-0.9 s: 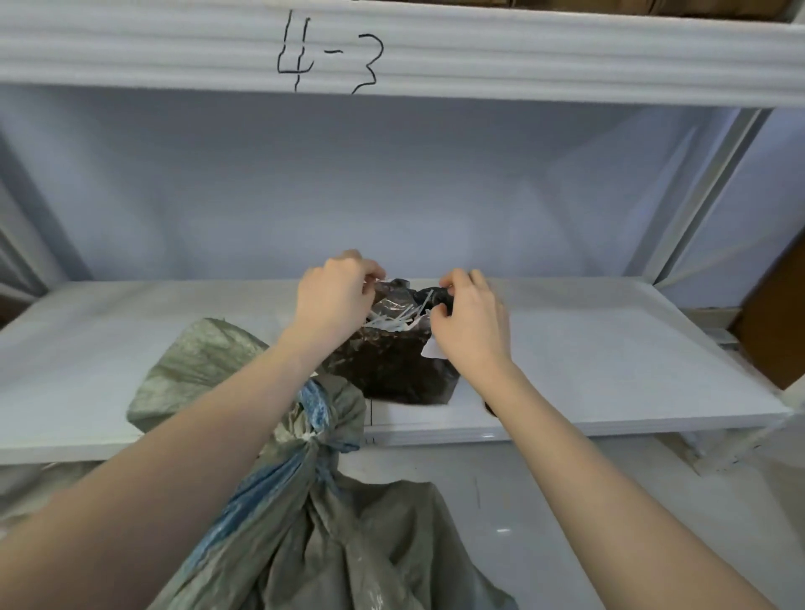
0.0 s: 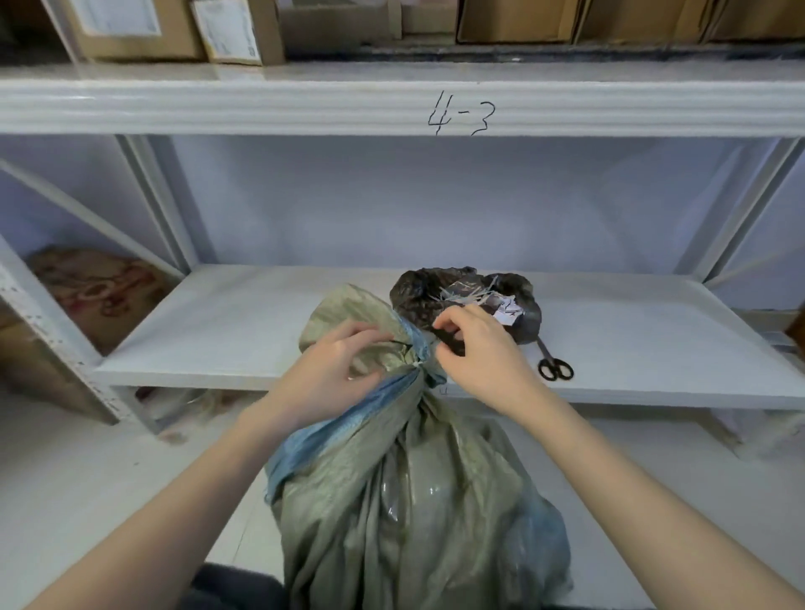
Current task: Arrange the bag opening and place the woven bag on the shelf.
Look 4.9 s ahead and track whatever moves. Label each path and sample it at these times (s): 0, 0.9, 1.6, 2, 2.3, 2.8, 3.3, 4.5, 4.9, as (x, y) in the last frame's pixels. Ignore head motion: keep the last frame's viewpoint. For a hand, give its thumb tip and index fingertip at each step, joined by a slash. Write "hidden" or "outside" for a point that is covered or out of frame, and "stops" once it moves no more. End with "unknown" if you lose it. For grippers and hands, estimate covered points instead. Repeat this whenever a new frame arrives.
green woven sack: (409, 478) (406, 524) (417, 520) (424, 507) (427, 519) (435, 499) (497, 349) hidden outside
left hand: (389, 369)/(393, 335) (387, 449)/(360, 386) (441, 455)/(416, 376) (395, 409)/(396, 375) (420, 419)/(431, 366) (423, 341)/(454, 302) unknown
right hand: (437, 343)/(431, 326) (414, 455)/(423, 400) (404, 404)/(397, 351) (430, 448)/(473, 380) (368, 463)/(408, 368) (409, 359)/(422, 319) outside unknown

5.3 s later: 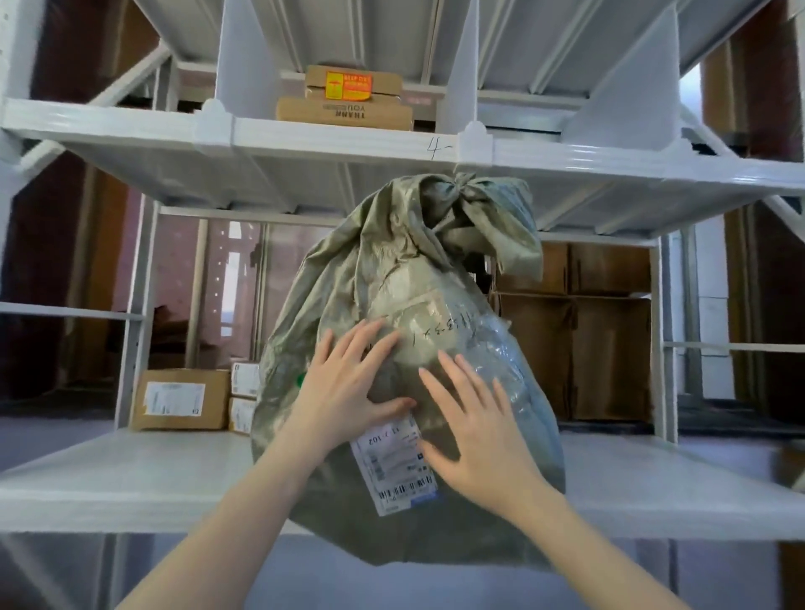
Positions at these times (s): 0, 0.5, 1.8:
green woven sack: (409, 384) (411, 378) (433, 363)
left hand: (413, 400)/(397, 331) (386, 478)/(391, 420) (395, 454)/(389, 407)
right hand: (417, 437)/(420, 364) (413, 451)/(413, 393) (434, 428)/(426, 384)

